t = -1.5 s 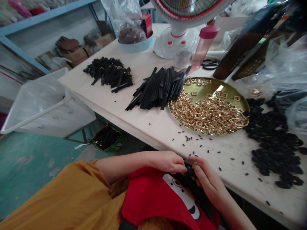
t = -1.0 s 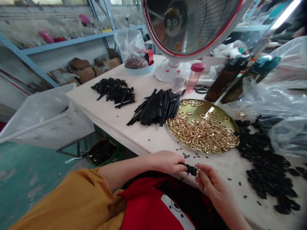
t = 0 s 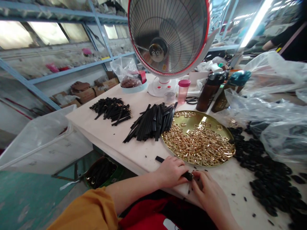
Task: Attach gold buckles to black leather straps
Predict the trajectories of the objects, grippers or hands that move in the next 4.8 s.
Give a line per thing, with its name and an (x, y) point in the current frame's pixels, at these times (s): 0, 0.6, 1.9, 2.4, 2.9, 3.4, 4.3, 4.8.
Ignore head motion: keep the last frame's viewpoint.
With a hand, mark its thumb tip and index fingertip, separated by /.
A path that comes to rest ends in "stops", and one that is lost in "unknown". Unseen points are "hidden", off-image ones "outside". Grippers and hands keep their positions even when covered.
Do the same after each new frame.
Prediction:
black leather strap: hidden hidden hidden (149, 116) (160, 136) (189, 181) (187, 198) (185, 189)
left hand: (192, 183)/(189, 172) (192, 184)/(187, 173) (151, 116)/(149, 116) (149, 110)/(147, 112) (153, 127)/(153, 126) (179, 177)/(177, 170) (196, 204)/(198, 207) (190, 191)/(188, 198)

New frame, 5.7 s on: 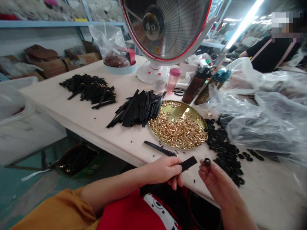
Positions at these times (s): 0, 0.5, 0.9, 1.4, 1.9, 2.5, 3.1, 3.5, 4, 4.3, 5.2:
black leather strap: (179, 168) (171, 173) (171, 176) (173, 173) (171, 172) (169, 172) (167, 156) (158, 150) (166, 157) (166, 160) (165, 168)
small black leather loop: (207, 162) (178, 169) (177, 175) (176, 173) (185, 170) (174, 170) (171, 154) hidden hidden hidden hidden
left hand: (182, 170)/(185, 174) (172, 176)/(171, 185) (170, 180)/(172, 188) (171, 177)/(170, 184) (170, 178)/(169, 184) (167, 174)/(176, 165) (168, 159)/(167, 164) (161, 150)/(162, 155) (176, 160)/(173, 161) (173, 164)/(171, 161) (168, 171)/(167, 176)
right hand: (210, 162)/(207, 162) (180, 172)/(178, 166) (178, 174)/(175, 171) (179, 175)/(176, 170) (181, 172)/(180, 170) (176, 170)/(175, 174) (181, 154)/(180, 156) (178, 138)/(178, 139) (174, 160)/(174, 161) (174, 162)/(174, 162) (181, 164)/(183, 161)

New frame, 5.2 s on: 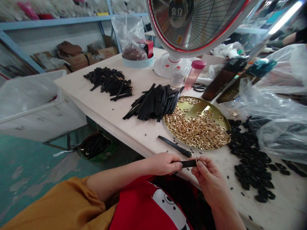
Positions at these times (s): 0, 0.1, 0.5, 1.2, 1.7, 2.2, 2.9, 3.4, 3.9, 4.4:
black leather strap: (180, 164) (180, 165) (180, 163) (181, 165) (182, 165) (182, 163) (191, 159) (185, 165) (186, 164) (188, 165)
gold buckle: (197, 162) (197, 162) (184, 161) (184, 164) (184, 164) hidden hidden hidden hidden hidden
small black leather loop: hidden hidden hidden hidden hidden hidden (210, 162) (196, 165) stops
left hand: (183, 167)/(180, 172) (183, 168)/(181, 173) (184, 168)/(183, 172) (186, 170)/(183, 173) (189, 170)/(179, 175) (189, 165)/(188, 169) (201, 162)/(198, 164) (190, 168)/(190, 170) (188, 165)/(189, 168) (191, 167)/(191, 169)
right hand: (198, 163)/(200, 160) (199, 163)/(200, 160) (185, 167)/(184, 165) (188, 166)/(186, 165) (190, 167)/(190, 168) (257, 173)/(259, 171) (211, 165)/(213, 163) (200, 166)/(199, 163) stops

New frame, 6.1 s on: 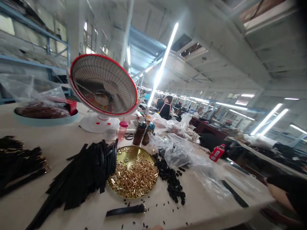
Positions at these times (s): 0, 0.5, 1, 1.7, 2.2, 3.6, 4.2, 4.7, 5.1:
black leather strap: hidden hidden (195, 223) outside outside outside outside stops
gold buckle: hidden hidden hidden outside (182, 229) outside outside outside outside

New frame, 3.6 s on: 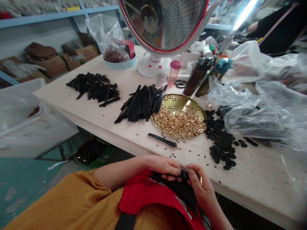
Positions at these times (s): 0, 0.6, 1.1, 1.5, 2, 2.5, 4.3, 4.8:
black leather strap: (175, 176) (183, 173) (185, 174) (184, 174) (180, 169) (179, 171) (163, 138) (163, 138)
gold buckle: (201, 181) (204, 179) (200, 180) (200, 179) (200, 175) (197, 176) (178, 152) (178, 152)
small black leather loop: (185, 174) (188, 173) (188, 172) (187, 171) (186, 170) (185, 171) (175, 149) (175, 149)
left hand: (185, 175)/(179, 182) (186, 177)/(182, 179) (184, 176)/(176, 181) (180, 174)/(173, 181) (183, 175)/(179, 174) (181, 175)/(177, 176) (153, 114)/(151, 110) (143, 120)/(145, 113)
right hand: (190, 171)/(187, 169) (193, 170)/(190, 170) (189, 175)/(189, 177) (189, 174)/(188, 176) (189, 168)/(188, 171) (188, 168)/(187, 172) unknown

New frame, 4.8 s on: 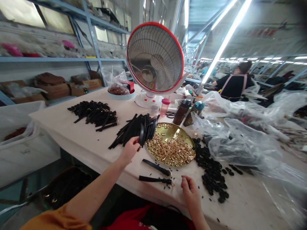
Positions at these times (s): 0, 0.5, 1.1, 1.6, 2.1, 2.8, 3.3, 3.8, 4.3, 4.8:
black leather strap: (142, 133) (171, 181) (163, 181) (171, 195) (168, 182) (178, 190) (170, 201) (176, 199) (178, 187) (169, 171)
small black leather loop: hidden hidden hidden hidden hidden (210, 181) (192, 185) (183, 198) hidden hidden
left hand: (139, 146)/(141, 139) (172, 191)/(174, 191) (169, 177)/(174, 176) (175, 196)/(181, 198) (172, 166)/(171, 169) (185, 188)/(189, 192) (179, 195)/(187, 205) (175, 202)/(177, 212) (177, 182)/(179, 178) (171, 172)/(171, 178)
right hand: (184, 179)/(182, 177) (182, 167)/(180, 169) (185, 159)/(185, 161) (191, 174)/(191, 176) (183, 207)/(184, 212) (213, 182)/(211, 182) (193, 186)/(191, 181) (183, 200)/(181, 193) (179, 185)/(176, 185) (183, 158)/(185, 161)

